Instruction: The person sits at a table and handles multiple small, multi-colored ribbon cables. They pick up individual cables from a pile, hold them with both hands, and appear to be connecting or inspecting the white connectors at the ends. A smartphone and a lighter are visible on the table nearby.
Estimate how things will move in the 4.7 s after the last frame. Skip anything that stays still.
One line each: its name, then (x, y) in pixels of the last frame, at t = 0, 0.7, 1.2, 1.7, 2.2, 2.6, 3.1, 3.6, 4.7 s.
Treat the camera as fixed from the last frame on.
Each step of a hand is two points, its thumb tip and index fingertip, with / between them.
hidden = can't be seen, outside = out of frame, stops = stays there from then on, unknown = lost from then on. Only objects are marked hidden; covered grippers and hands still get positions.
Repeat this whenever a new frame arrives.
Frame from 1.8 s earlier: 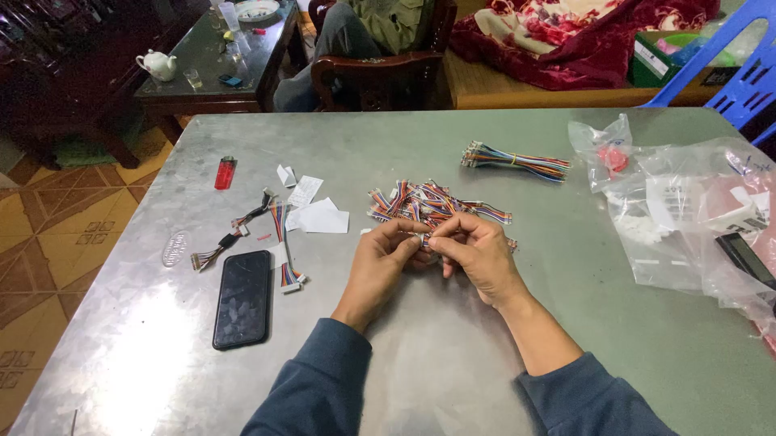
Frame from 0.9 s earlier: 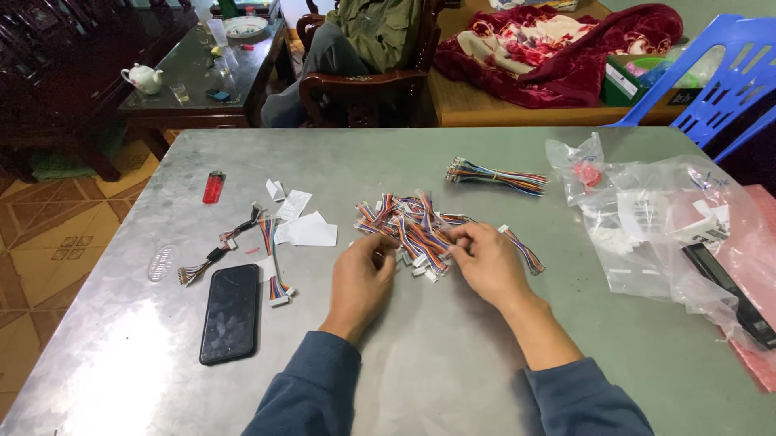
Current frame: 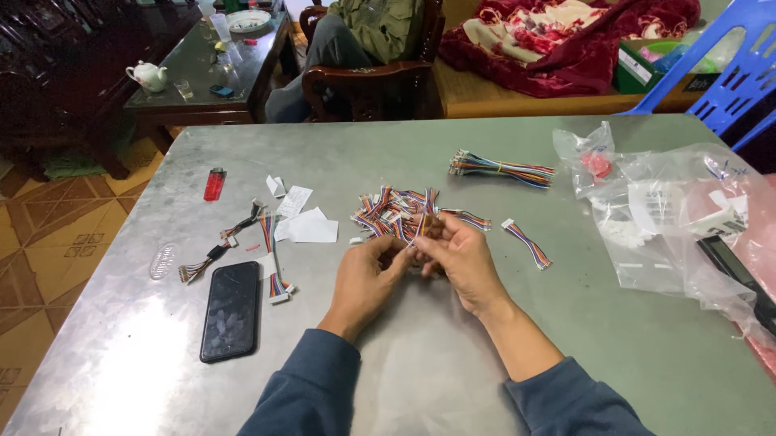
multicolored ribbon cable with white connectors: (422, 230) (410, 229) (412, 230) (411, 231) (436, 231) (450, 221) (433, 231) (426, 237) (421, 245)
left hand: (412, 252)/(412, 257) (389, 233)/(394, 244) (411, 249)/(415, 251) (406, 245)/(411, 252) (403, 256)/(406, 252) (406, 274)/(398, 270) (409, 248)/(402, 234) (399, 239)/(404, 226) (397, 243)/(405, 230)
right hand: (411, 239)/(414, 221) (429, 218)/(429, 221) (416, 235)/(416, 238) (413, 234)/(424, 244) (430, 221)/(434, 222) (435, 232)/(439, 226) (422, 242)/(428, 236) (416, 248)/(422, 243) (408, 257)/(413, 250)

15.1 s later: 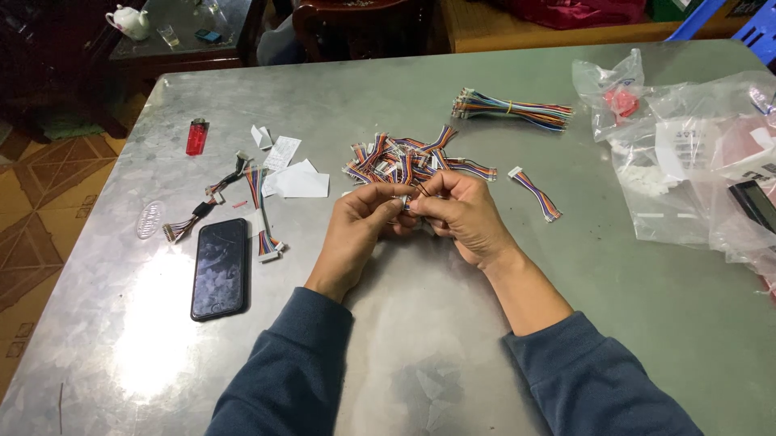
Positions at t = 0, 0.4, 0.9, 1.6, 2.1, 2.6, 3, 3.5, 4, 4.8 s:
multicolored ribbon cable with white connectors: (416, 199) (415, 198) (412, 197) (412, 201) (413, 201) (413, 203) (413, 203) (412, 205) (428, 196) (527, 200)
left hand: (401, 202)/(412, 189) (401, 202)/(412, 189) (400, 196)/(406, 184) (399, 198)/(408, 186) (398, 197)/(406, 187) (399, 198)/(408, 188) (401, 200)/(408, 188) (402, 199)/(411, 190) (403, 195)/(409, 180) (425, 229)/(430, 217)
right hand: (414, 206)/(421, 204) (411, 205)/(417, 203) (412, 202)/(419, 198) (417, 204)/(426, 200) (416, 207)/(426, 203) (415, 198)/(421, 194) (417, 206)/(427, 203) (416, 210)/(425, 206) (427, 193)/(437, 184) (440, 197)/(445, 175)

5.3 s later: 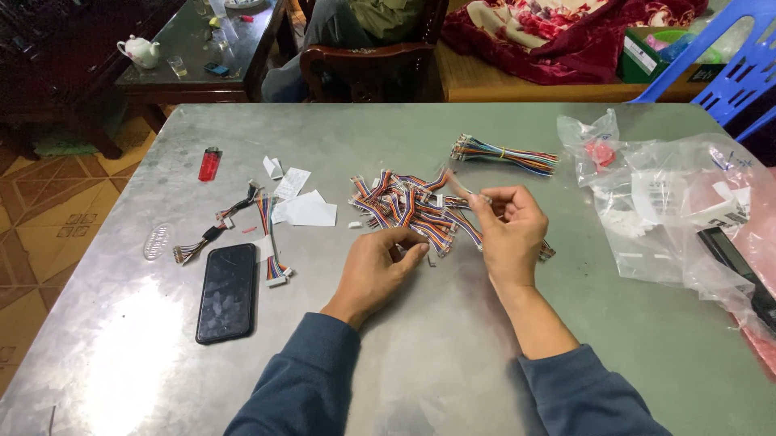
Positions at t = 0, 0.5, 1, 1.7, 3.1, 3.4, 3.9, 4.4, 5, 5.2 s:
multicolored ribbon cable with white connectors: (464, 191) (431, 211) (438, 219) (426, 219) (430, 219) (429, 223) (422, 228) (424, 226) (427, 221) (431, 219)
left hand: (423, 249)/(428, 242) (419, 233)/(416, 225) (420, 244)/(415, 234) (408, 232)/(412, 234) (401, 226)/(398, 216) (400, 222)/(402, 208) (401, 225)/(404, 213) (399, 225)/(406, 215) (408, 224)/(410, 217) (407, 232)/(410, 212)
right hand: (477, 196)/(485, 191) (418, 219)/(422, 224) (418, 220)/(431, 222) (425, 207)/(425, 210) (419, 228)/(424, 221) (414, 235)/(420, 229) (410, 238)/(422, 236) (412, 236)/(418, 231) (417, 228)/(423, 224) (422, 230)/(428, 227)

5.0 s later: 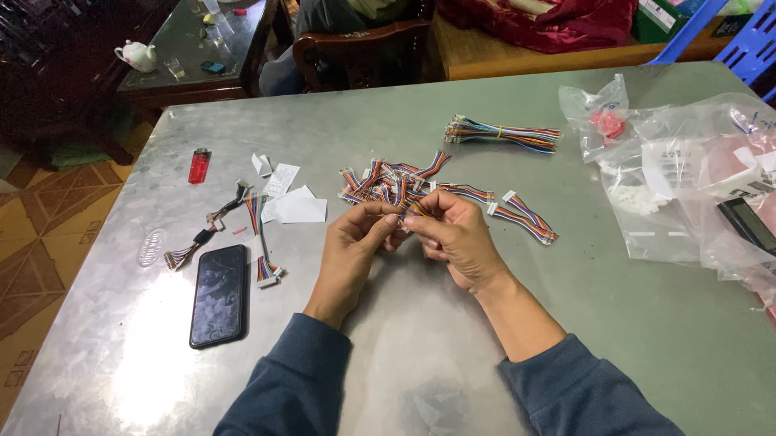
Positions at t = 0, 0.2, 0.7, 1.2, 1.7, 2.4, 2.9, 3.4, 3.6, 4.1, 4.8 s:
right hand: (403, 220)/(410, 215) (408, 221)/(414, 218) (407, 225)/(414, 219) (406, 226)/(412, 221) (406, 225)/(411, 223) (410, 226)/(413, 220) (405, 227)/(414, 221) (404, 223)/(411, 219) (408, 224)/(411, 217) (413, 228)/(423, 224) (411, 230)/(420, 228)

